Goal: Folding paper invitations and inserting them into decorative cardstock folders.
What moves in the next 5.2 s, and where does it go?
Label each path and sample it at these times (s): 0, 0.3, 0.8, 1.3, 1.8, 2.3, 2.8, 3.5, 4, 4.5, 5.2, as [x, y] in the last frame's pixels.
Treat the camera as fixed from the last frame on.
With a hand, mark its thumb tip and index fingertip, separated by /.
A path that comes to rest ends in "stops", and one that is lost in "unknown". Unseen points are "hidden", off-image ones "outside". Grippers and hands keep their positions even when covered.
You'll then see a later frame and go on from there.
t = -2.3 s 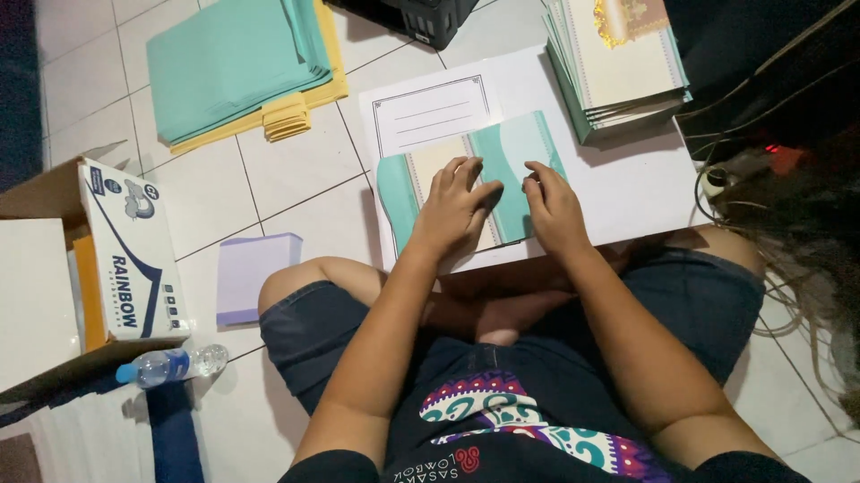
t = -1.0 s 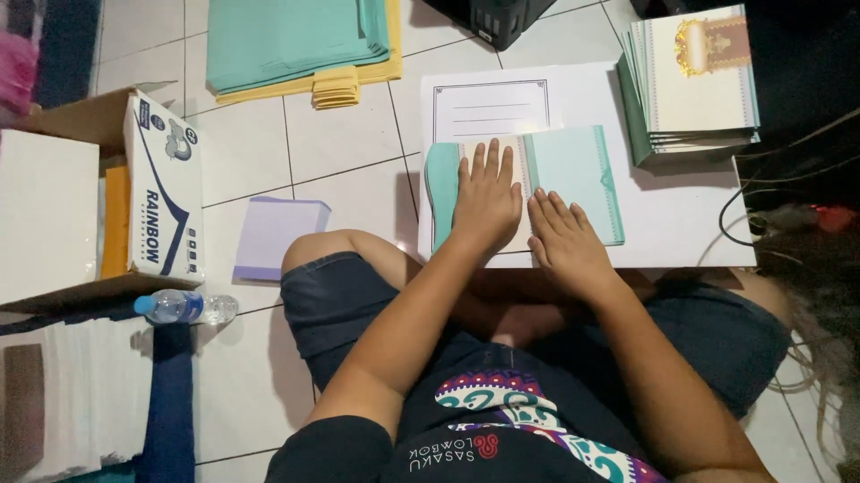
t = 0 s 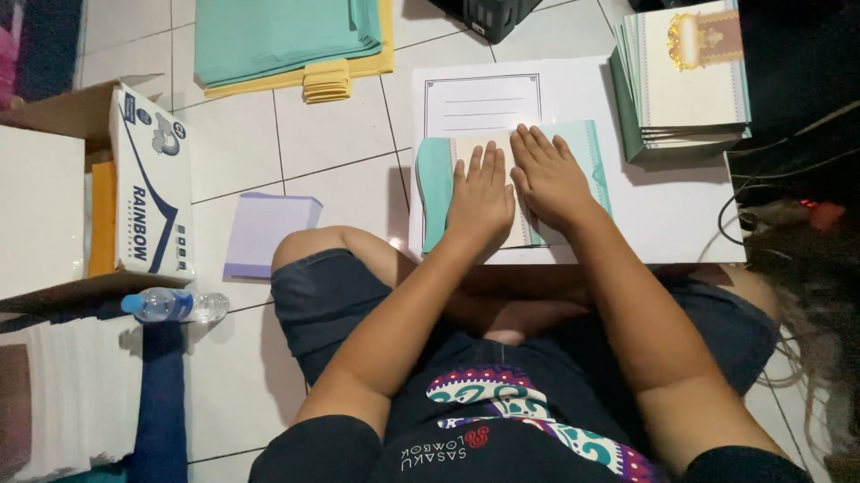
teal and cream invitation card: [489, 190] [489, 193] [499, 173] [685, 51] [696, 65] stops
teal and cream invitation card: hidden hidden [608, 168] [608, 168] [608, 168] [546, 197] [540, 184] [511, 192] [516, 204] [525, 201] [530, 203]
left hand: [509, 188]/[500, 153] [532, 253]/[519, 173] [518, 222]/[531, 204] [554, 193]/[561, 152] [536, 217]/[526, 174] [535, 208]/[529, 173] [501, 185]/[503, 215] [492, 179]/[484, 126] [504, 176]/[504, 143] stops
right hand: [511, 168]/[513, 136] [529, 214]/[528, 180] [558, 210]/[556, 173] [721, 85]/[735, 50] [705, 126]/[718, 102] [599, 195]/[609, 177] [514, 248]/[521, 184] [522, 222]/[529, 191] [512, 172]/[519, 140] [515, 171]/[522, 140] [518, 168]/[527, 135]

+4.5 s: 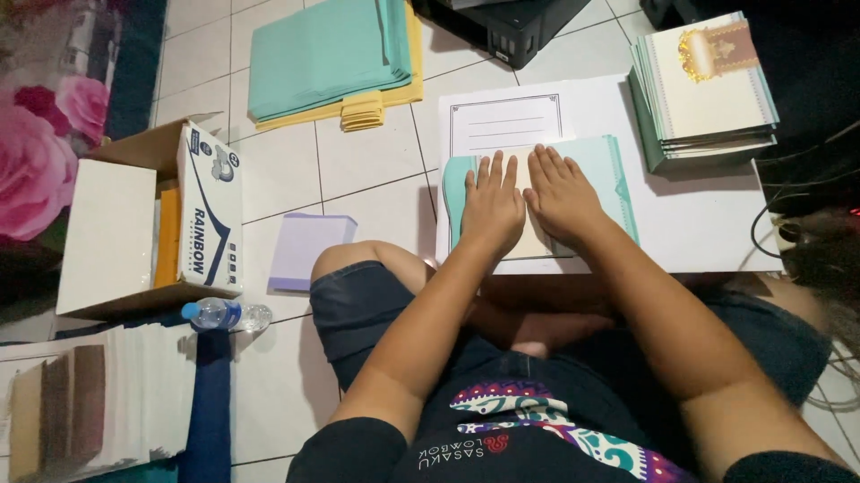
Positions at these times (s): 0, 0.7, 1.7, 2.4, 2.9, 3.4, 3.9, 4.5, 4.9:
teal and cream invitation card: [508, 204] [511, 205] [523, 178] [471, 198] [472, 211] [492, 210] [477, 212] stops
left hand: [515, 194]/[514, 161] [513, 195]/[514, 163] [494, 153]/[493, 140] [526, 198]/[521, 168] [520, 206]/[512, 172] [528, 206]/[513, 177] [524, 202]/[510, 172] [523, 203]/[511, 174] [518, 205]/[510, 177]
right hand: [525, 187]/[533, 158] [528, 184]/[538, 153] [603, 196]/[594, 180] [527, 248]/[533, 227] [530, 206]/[512, 163] [540, 226]/[519, 185] [544, 221]/[524, 188] [554, 225]/[528, 191] [548, 218]/[527, 185]

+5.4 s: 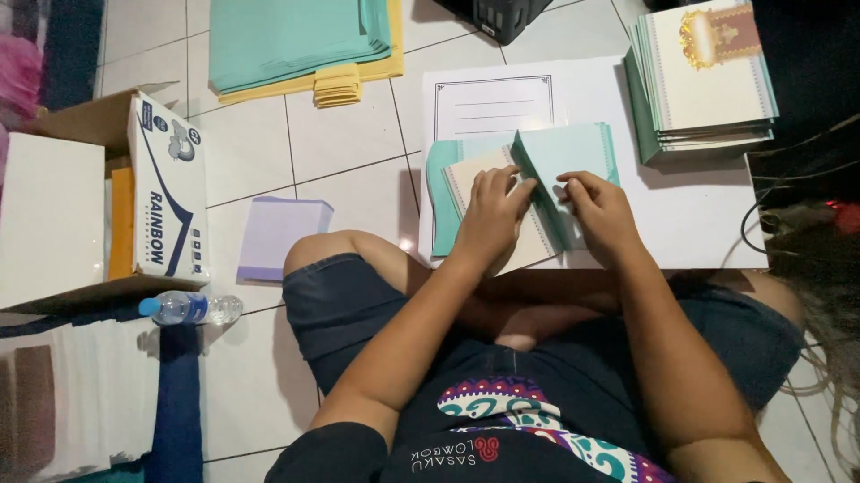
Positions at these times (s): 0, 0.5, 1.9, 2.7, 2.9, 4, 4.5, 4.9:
teal and cream invitation card: [505, 207] [495, 206] [501, 207] [677, 54] [701, 55] [707, 67] stops
left hand: [524, 201]/[534, 183] [530, 203]/[529, 196] [497, 279]/[512, 210] [537, 165]/[509, 118] [545, 217]/[544, 183] [544, 219]/[541, 185] [543, 214]/[540, 187] [533, 177]/[534, 179]
right hand: [571, 185]/[553, 182] [548, 218]/[540, 230] [541, 223]/[528, 192] [702, 104]/[741, 54] [738, 85]/[754, 49] [612, 212]/[632, 197] [601, 201]/[604, 188] [525, 259]/[534, 189]

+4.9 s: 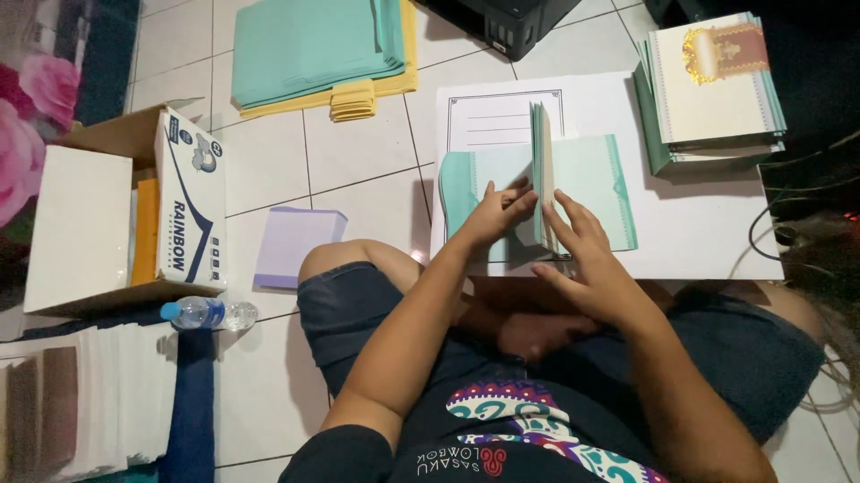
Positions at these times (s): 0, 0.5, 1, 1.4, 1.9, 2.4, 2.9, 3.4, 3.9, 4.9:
teal and cream invitation card: [537, 185] [534, 190] [508, 200] [509, 204] [508, 206] [512, 210] [526, 194] [511, 214] stops
left hand: [540, 189]/[543, 192] [529, 205]/[529, 193] [521, 199]/[522, 168] [519, 199]/[517, 167] [520, 199]/[514, 169] [528, 259]/[560, 207] [507, 147]/[501, 130] [522, 190]/[515, 162] [519, 206]/[521, 174] [511, 202]/[517, 178]
right hand: [532, 268]/[540, 200] [549, 234]/[552, 195] [547, 232]/[537, 200] [544, 189]/[533, 158] [546, 183]/[535, 153] [603, 217]/[621, 172] [606, 215]/[592, 185] [552, 233]/[554, 210] [540, 192]/[523, 157] [563, 260]/[541, 219]

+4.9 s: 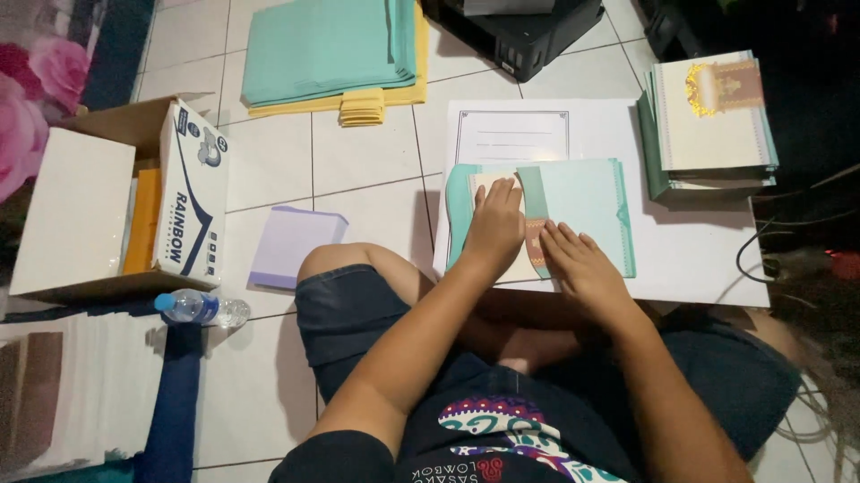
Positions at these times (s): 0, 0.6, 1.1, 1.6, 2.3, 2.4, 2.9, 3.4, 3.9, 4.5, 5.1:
teal and cream invitation card: [509, 225] [521, 222] [503, 221] [504, 225] [511, 225] [516, 225] [514, 225] [516, 227] [518, 208] [706, 111] [713, 123]
left hand: [512, 212]/[519, 190] [550, 226]/[548, 217] [533, 212]/[538, 197] [522, 209]/[523, 176] [519, 206]/[513, 176] [520, 207]/[514, 175] [521, 207]/[513, 175] [549, 291]/[535, 227] [504, 267]/[517, 242] [555, 253]/[555, 218] [554, 248]/[548, 214]
right hand: [559, 272]/[540, 231] [583, 227]/[570, 220] [545, 244]/[541, 227] [531, 226]/[531, 189] [533, 203]/[536, 172] [532, 200]/[534, 169] [532, 207]/[533, 175] [559, 234]/[562, 205] [577, 235]/[575, 198] [738, 135]/[756, 117] [616, 250]/[642, 238]

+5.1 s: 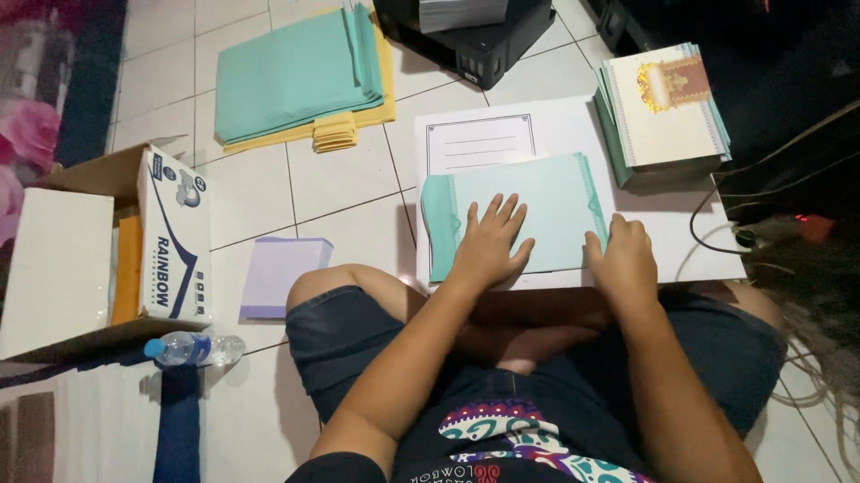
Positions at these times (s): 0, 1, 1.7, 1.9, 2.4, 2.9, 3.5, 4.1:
teal and cream invitation card: [513, 219] [520, 203] [488, 220] [486, 218] [493, 220] [492, 221] [470, 230] [496, 222]
left hand: [533, 241]/[524, 208] [520, 207]/[530, 209] [467, 211]/[437, 159] [500, 209]/[496, 167] [496, 211]/[492, 181] [499, 213]/[486, 184] [499, 246]/[531, 219] [465, 199]/[451, 174]
right hand: [592, 236]/[617, 222] [540, 268]/[524, 218] [522, 254]/[522, 220] [525, 249]/[521, 217] [505, 206]/[513, 176] [506, 199]/[512, 169] [589, 218]/[595, 179] [544, 235]/[550, 201]

